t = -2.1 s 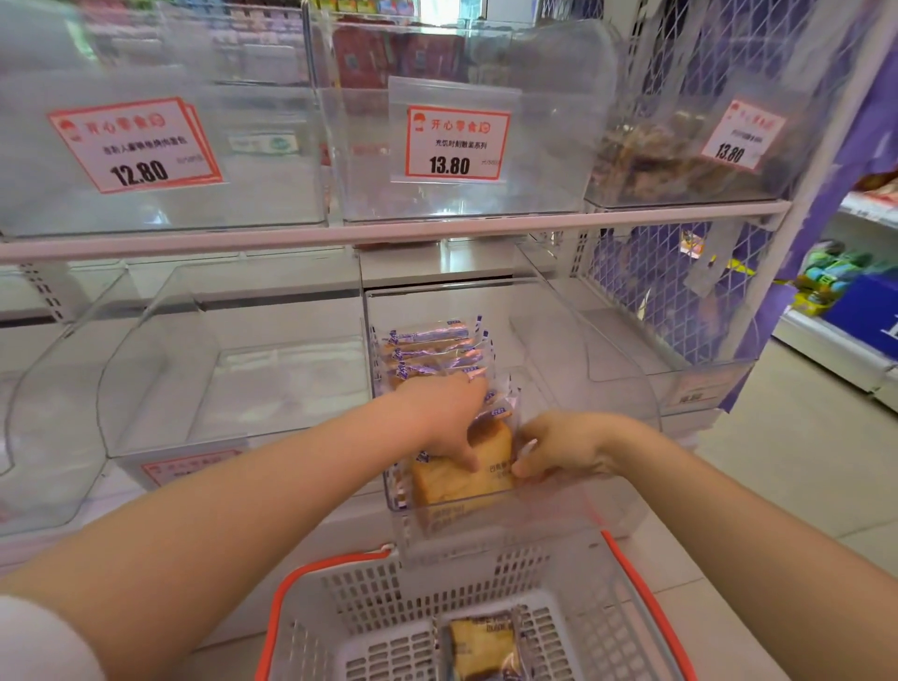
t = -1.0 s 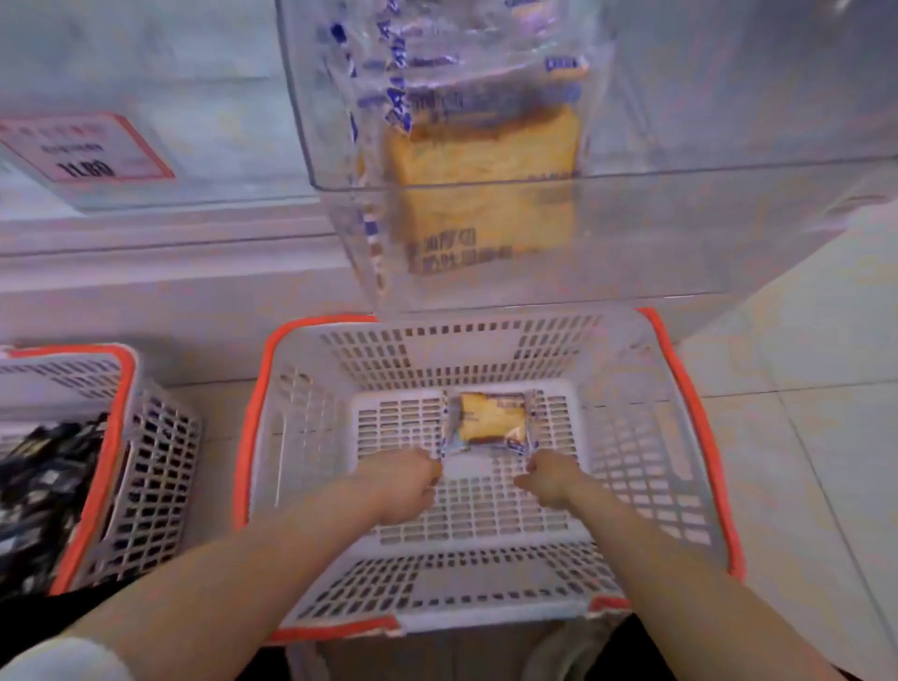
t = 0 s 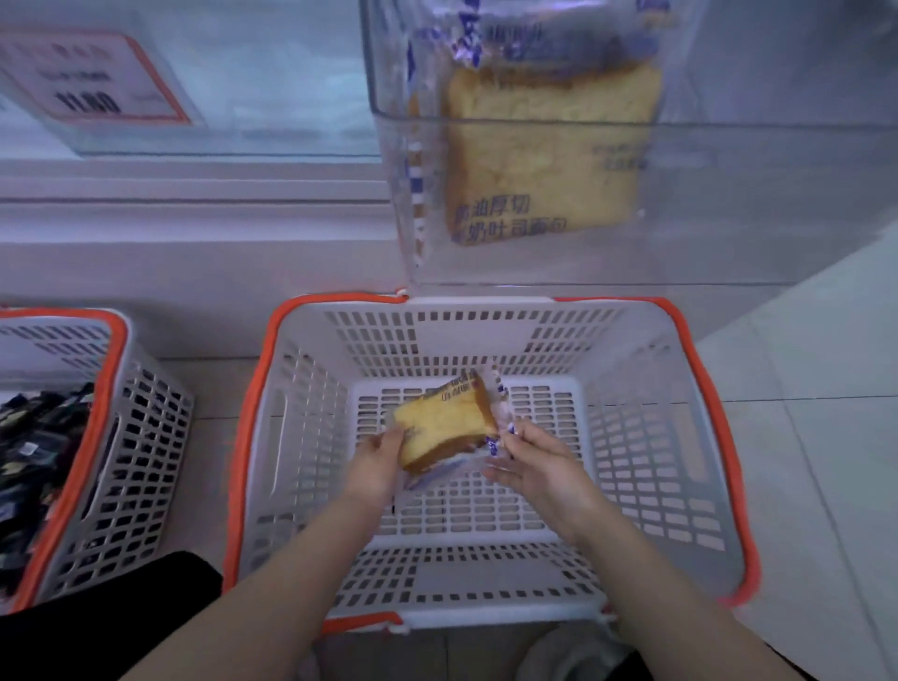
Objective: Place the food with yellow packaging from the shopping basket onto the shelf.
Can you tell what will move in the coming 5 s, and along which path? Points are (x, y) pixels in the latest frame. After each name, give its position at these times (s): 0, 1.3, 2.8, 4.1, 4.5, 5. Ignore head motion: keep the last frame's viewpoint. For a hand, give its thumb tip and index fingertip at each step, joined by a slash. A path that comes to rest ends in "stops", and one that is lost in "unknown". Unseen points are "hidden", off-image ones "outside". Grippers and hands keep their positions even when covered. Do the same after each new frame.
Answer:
yellow toast packet: (446, 424) (448, 473) outside (504, 191) (505, 188) (517, 202)
left hand: (398, 418)/(403, 440) (451, 458)/(453, 418) unknown
right hand: (497, 440)/(500, 448) (506, 490)/(501, 436) unknown

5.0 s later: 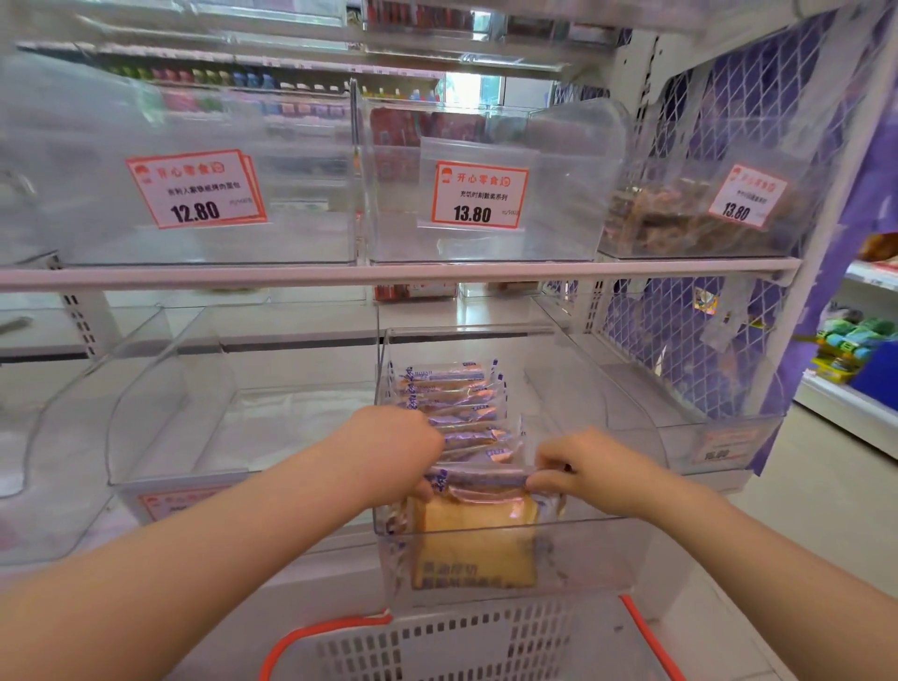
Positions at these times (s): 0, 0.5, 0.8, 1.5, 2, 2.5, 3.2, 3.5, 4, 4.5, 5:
yellow toast packet: (474, 536) (458, 465) stops
wide clear plastic bin: (512, 463) (517, 466) (512, 418) (498, 402) (502, 415) stops
white shopping basket with orange handles: (470, 646) (470, 646) (470, 646) (470, 646) (470, 646) (470, 646) (470, 646) (470, 646) outside outside outside
left hand: (434, 486)/(417, 449) (454, 524)/(447, 513) (456, 453)/(449, 452) (441, 449)/(443, 444) (420, 398)/(424, 395) (399, 363)/(413, 367) (405, 354)/(411, 357) (437, 413)/(441, 415) outside outside outside
right hand: (519, 476)/(536, 477) (557, 510)/(540, 496) (553, 439)/(551, 439) (528, 445)/(532, 445) (518, 396)/(512, 397) (498, 356)/(490, 346) (492, 358)/(489, 361) (489, 417)/(478, 410) outside outside outside

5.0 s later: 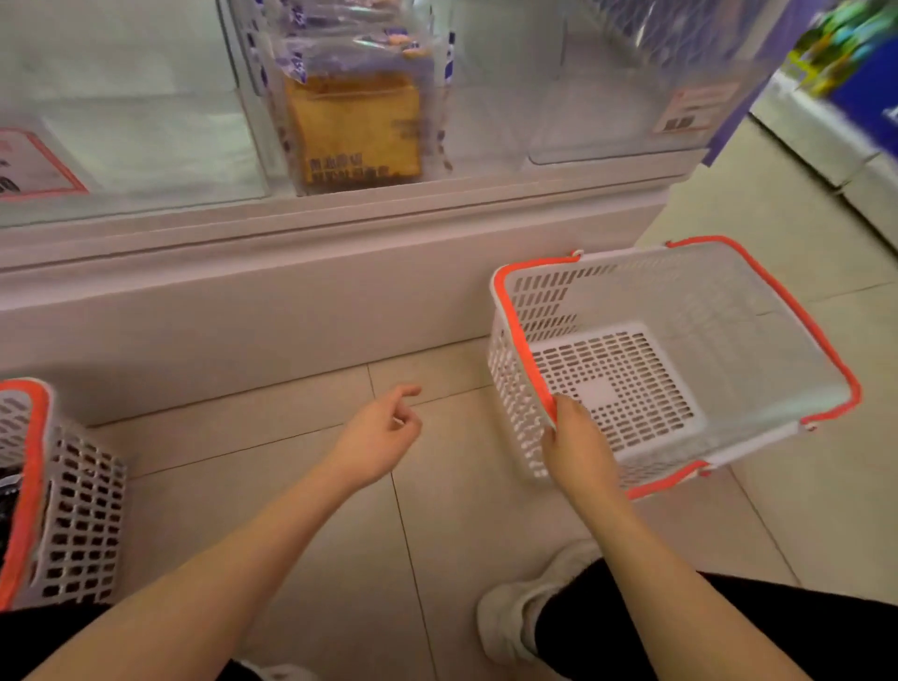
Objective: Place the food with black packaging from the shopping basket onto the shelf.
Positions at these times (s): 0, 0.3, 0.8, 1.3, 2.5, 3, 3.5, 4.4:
white shopping basket with orange handles: (652, 365) (704, 358) (622, 349) stops
white shopping basket with orange handles: (49, 498) (49, 498) (49, 498) outside (286, 483) (299, 485) (344, 460) (354, 436)
clear plastic bin with 11.80 price tag: (126, 98) (126, 98) (126, 98) (126, 98) (126, 98) (126, 98) (126, 98) (111, 66)
left hand: (418, 414)/(422, 385) (415, 449)/(428, 441) (213, 487)/(207, 449) (25, 606)/(31, 599) (416, 514)/(408, 482) (292, 639)/(301, 591) (321, 600)/(321, 575) outside
right hand: (556, 429)/(550, 411) (616, 417)/(609, 406) (297, 411)/(271, 405) (209, 509)/(191, 525) (492, 417)/(484, 421) (342, 582)/(348, 567) (398, 562)/(393, 554) (167, 107)/(113, 34)

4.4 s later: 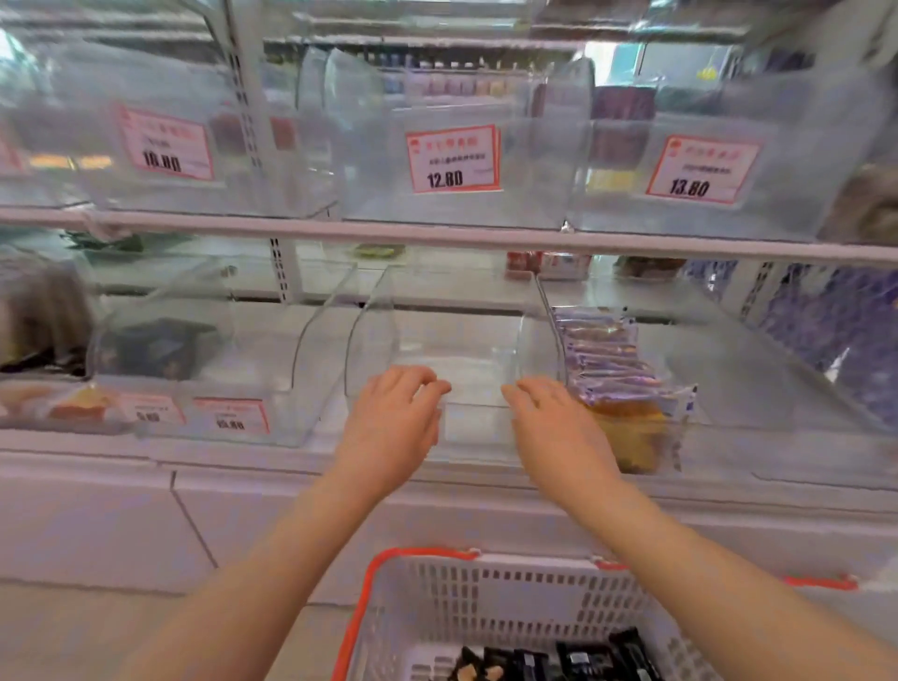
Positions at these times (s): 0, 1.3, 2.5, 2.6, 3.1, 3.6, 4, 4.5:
clear plastic bin with 11.80 price tag: (452, 365) (456, 427) (454, 467) stops
left hand: (428, 421)/(435, 394) (460, 516)/(473, 490) outside outside outside outside outside outside
right hand: (522, 417)/(503, 377) (547, 495)/(535, 478) outside outside outside outside outside outside

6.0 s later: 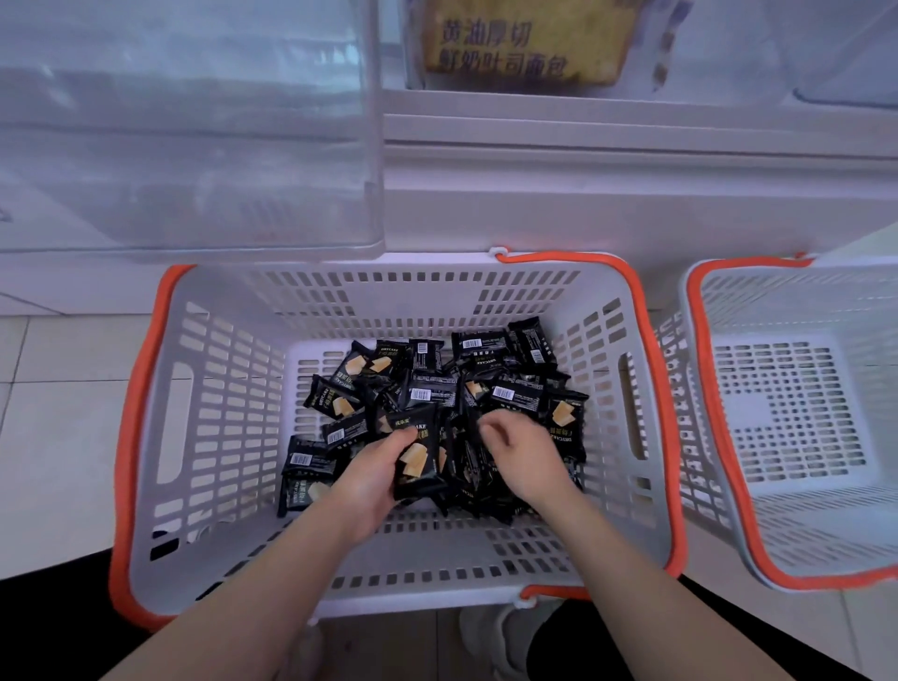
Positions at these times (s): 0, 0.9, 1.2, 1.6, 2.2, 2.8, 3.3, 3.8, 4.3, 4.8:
bunch of black snack packets: (421, 452) (400, 431) (395, 432) (352, 418) hidden outside outside outside outside outside
left hand: (418, 429)/(437, 440) (389, 415)/(414, 409) (360, 424)/(412, 424) (290, 422)/(353, 406) unknown
right hand: (483, 420)/(475, 417) (537, 416)/(546, 409) (432, 458)/(431, 434) (382, 459)/(364, 418) unknown

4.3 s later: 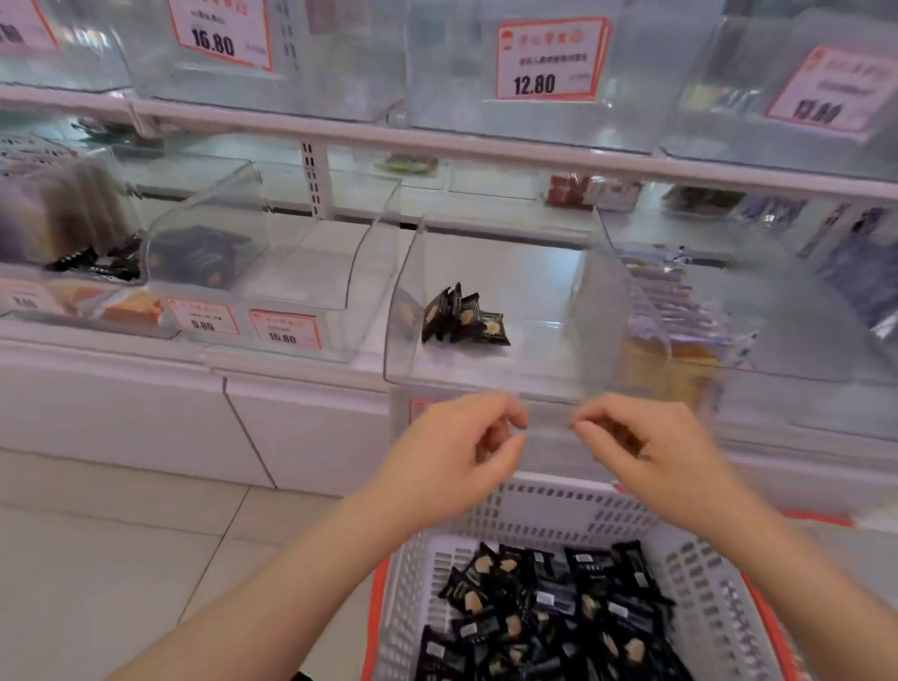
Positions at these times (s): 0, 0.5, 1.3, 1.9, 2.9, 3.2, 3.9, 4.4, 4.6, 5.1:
bunch of black snack packets: hidden hidden hidden (605, 657) (567, 647) (577, 652) (513, 671) (536, 654) (567, 643) (557, 658)
left hand: (518, 434)/(526, 427) (535, 629)/(533, 634) outside/(518, 656) (581, 659)/(588, 641) (546, 622)/(557, 620) (570, 638)/(572, 632) (517, 645)/(504, 646) (532, 630)/(533, 632) (547, 629)/(560, 635) (564, 639)/(550, 626)
right hand: (573, 428)/(570, 439) (623, 654)/(630, 668) (625, 659)/(616, 633) (631, 638)/(627, 634) (645, 660)/(638, 664) (582, 655)/(592, 658) outside/(651, 672) (609, 642)/(615, 625) (605, 662)/(591, 626) outside/(575, 666)

